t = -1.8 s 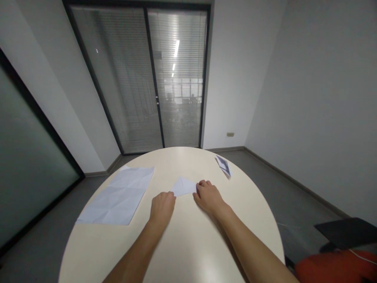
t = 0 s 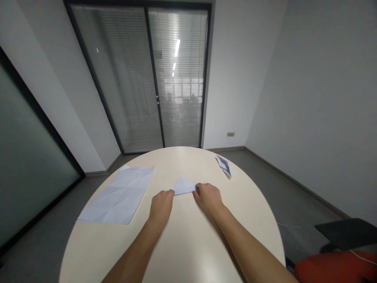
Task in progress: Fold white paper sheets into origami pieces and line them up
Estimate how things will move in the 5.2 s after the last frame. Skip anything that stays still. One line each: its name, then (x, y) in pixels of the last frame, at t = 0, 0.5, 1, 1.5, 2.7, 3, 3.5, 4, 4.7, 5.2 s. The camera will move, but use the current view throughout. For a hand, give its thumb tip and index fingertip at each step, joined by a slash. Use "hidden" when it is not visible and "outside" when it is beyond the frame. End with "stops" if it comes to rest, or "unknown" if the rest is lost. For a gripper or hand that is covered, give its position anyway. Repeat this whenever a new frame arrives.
small folded white paper: (184, 187) (184, 187) (184, 187) (185, 187) (181, 188) (182, 190) (183, 194) (185, 195) (186, 195) (188, 199)
left hand: (170, 195)/(172, 198) (168, 196)/(172, 198) (168, 195)/(171, 196) (169, 194)/(171, 193) (173, 190)/(175, 182) (176, 195)/(177, 186) (178, 199)/(180, 191) (182, 201)/(185, 197) (183, 203)/(186, 203) (181, 204)/(185, 198)
right hand: (196, 190)/(199, 192) (197, 190)/(198, 192) (200, 189)/(197, 188) (202, 183)/(197, 180) (185, 196)/(178, 187) (185, 205)/(179, 192) (187, 200)/(183, 188) (187, 200)/(182, 188) (186, 200)/(183, 185) (187, 215)/(183, 189)

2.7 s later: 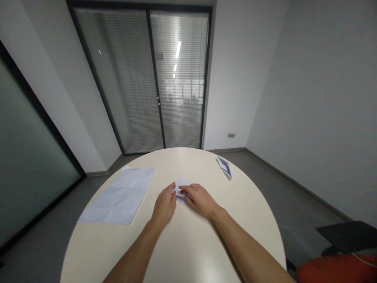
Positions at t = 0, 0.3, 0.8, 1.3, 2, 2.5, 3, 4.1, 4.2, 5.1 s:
small folded white paper: (182, 189) (183, 191) (184, 195) (186, 196) (187, 196) (188, 200) (188, 197) stops
left hand: (173, 191)/(175, 183) (176, 196)/(178, 187) (178, 199)/(181, 192) (183, 202)/(186, 198) (184, 204)/(187, 204) (182, 205)/(186, 199) stops
right hand: (185, 197)/(179, 188) (185, 206)/(179, 193) (188, 201)/(184, 189) (188, 201)/(183, 189) (187, 201)/(184, 186) (187, 216)/(184, 190) (193, 195)/(190, 184) (197, 190)/(195, 186) (196, 192)/(195, 191) (188, 209)/(187, 195)

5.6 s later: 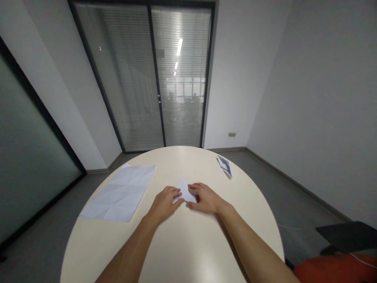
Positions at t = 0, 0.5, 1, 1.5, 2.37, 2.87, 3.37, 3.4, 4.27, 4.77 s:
small folded white paper: (186, 193) (186, 192) (186, 194) (186, 196) (187, 198) (185, 201) stops
left hand: (183, 199)/(183, 196) (181, 197)/(184, 195) (182, 199)/(184, 201) (180, 194)/(182, 195) (175, 194)/(178, 186) (174, 197)/(182, 195) (180, 198)/(183, 196) (180, 198)/(183, 196) (183, 199)/(182, 199) (180, 198)/(184, 199)
right hand: (187, 206)/(186, 194) (187, 202)/(188, 195) (188, 205)/(188, 197) (192, 192)/(191, 196) (195, 191)/(188, 191) (192, 195)/(188, 195) (190, 200)/(186, 204) (190, 200)/(186, 204) (188, 210)/(186, 188) (187, 203)/(187, 190)

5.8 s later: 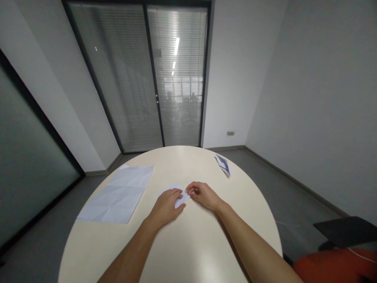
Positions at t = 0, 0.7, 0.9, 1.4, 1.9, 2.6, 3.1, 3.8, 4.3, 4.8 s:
small folded white paper: (180, 196) (178, 190) (181, 189) (183, 188) (183, 191) (185, 198) (186, 200) (185, 197) stops
left hand: (183, 204)/(184, 198) (180, 198)/(186, 196) (179, 196)/(184, 196) (176, 188)/(179, 184) (171, 185)/(172, 181) (174, 194)/(179, 187) (182, 200)/(186, 193) (182, 199)/(185, 193) (187, 211)/(186, 194) (187, 208)/(185, 195)
right hand: (192, 196)/(186, 193) (189, 194)/(187, 194) (188, 194)/(187, 194) (189, 188)/(187, 188) (191, 182)/(188, 181) (191, 187)/(189, 189) (192, 190)/(186, 190) (192, 194)/(185, 194) (192, 194)/(186, 198) (193, 194)/(187, 195)

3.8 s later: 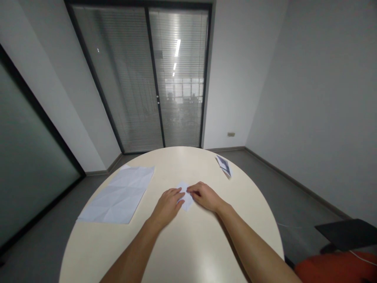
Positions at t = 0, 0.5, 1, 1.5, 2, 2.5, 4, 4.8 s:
left hand: (183, 200)/(186, 194) (188, 211)/(187, 195) (187, 209)/(186, 195) (185, 209)/(184, 200) (185, 206)/(185, 199) (178, 196)/(182, 197) (181, 201)/(188, 199) (184, 203)/(190, 196)
right hand: (193, 195)/(186, 195) (193, 194)/(187, 198) (194, 195)/(188, 195) (197, 196)/(190, 198) (191, 200)/(187, 199) (192, 191)/(190, 193) (191, 193)/(183, 185) (188, 197)/(186, 186)

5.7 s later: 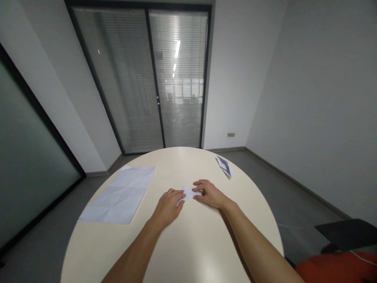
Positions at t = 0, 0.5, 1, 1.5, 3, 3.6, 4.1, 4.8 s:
left hand: (183, 201)/(187, 196) (182, 200)/(187, 195) (183, 199)/(186, 193) (183, 197)/(186, 195) (176, 190)/(181, 186) (176, 192)/(178, 187) (180, 197)/(182, 190) (183, 198)/(185, 190)
right hand: (195, 197)/(193, 191) (194, 196)/(191, 193) (192, 195)/(190, 193) (191, 196)/(188, 193) (192, 189)/(187, 181) (193, 198)/(181, 197) (188, 201)/(184, 188) (188, 200)/(184, 189)

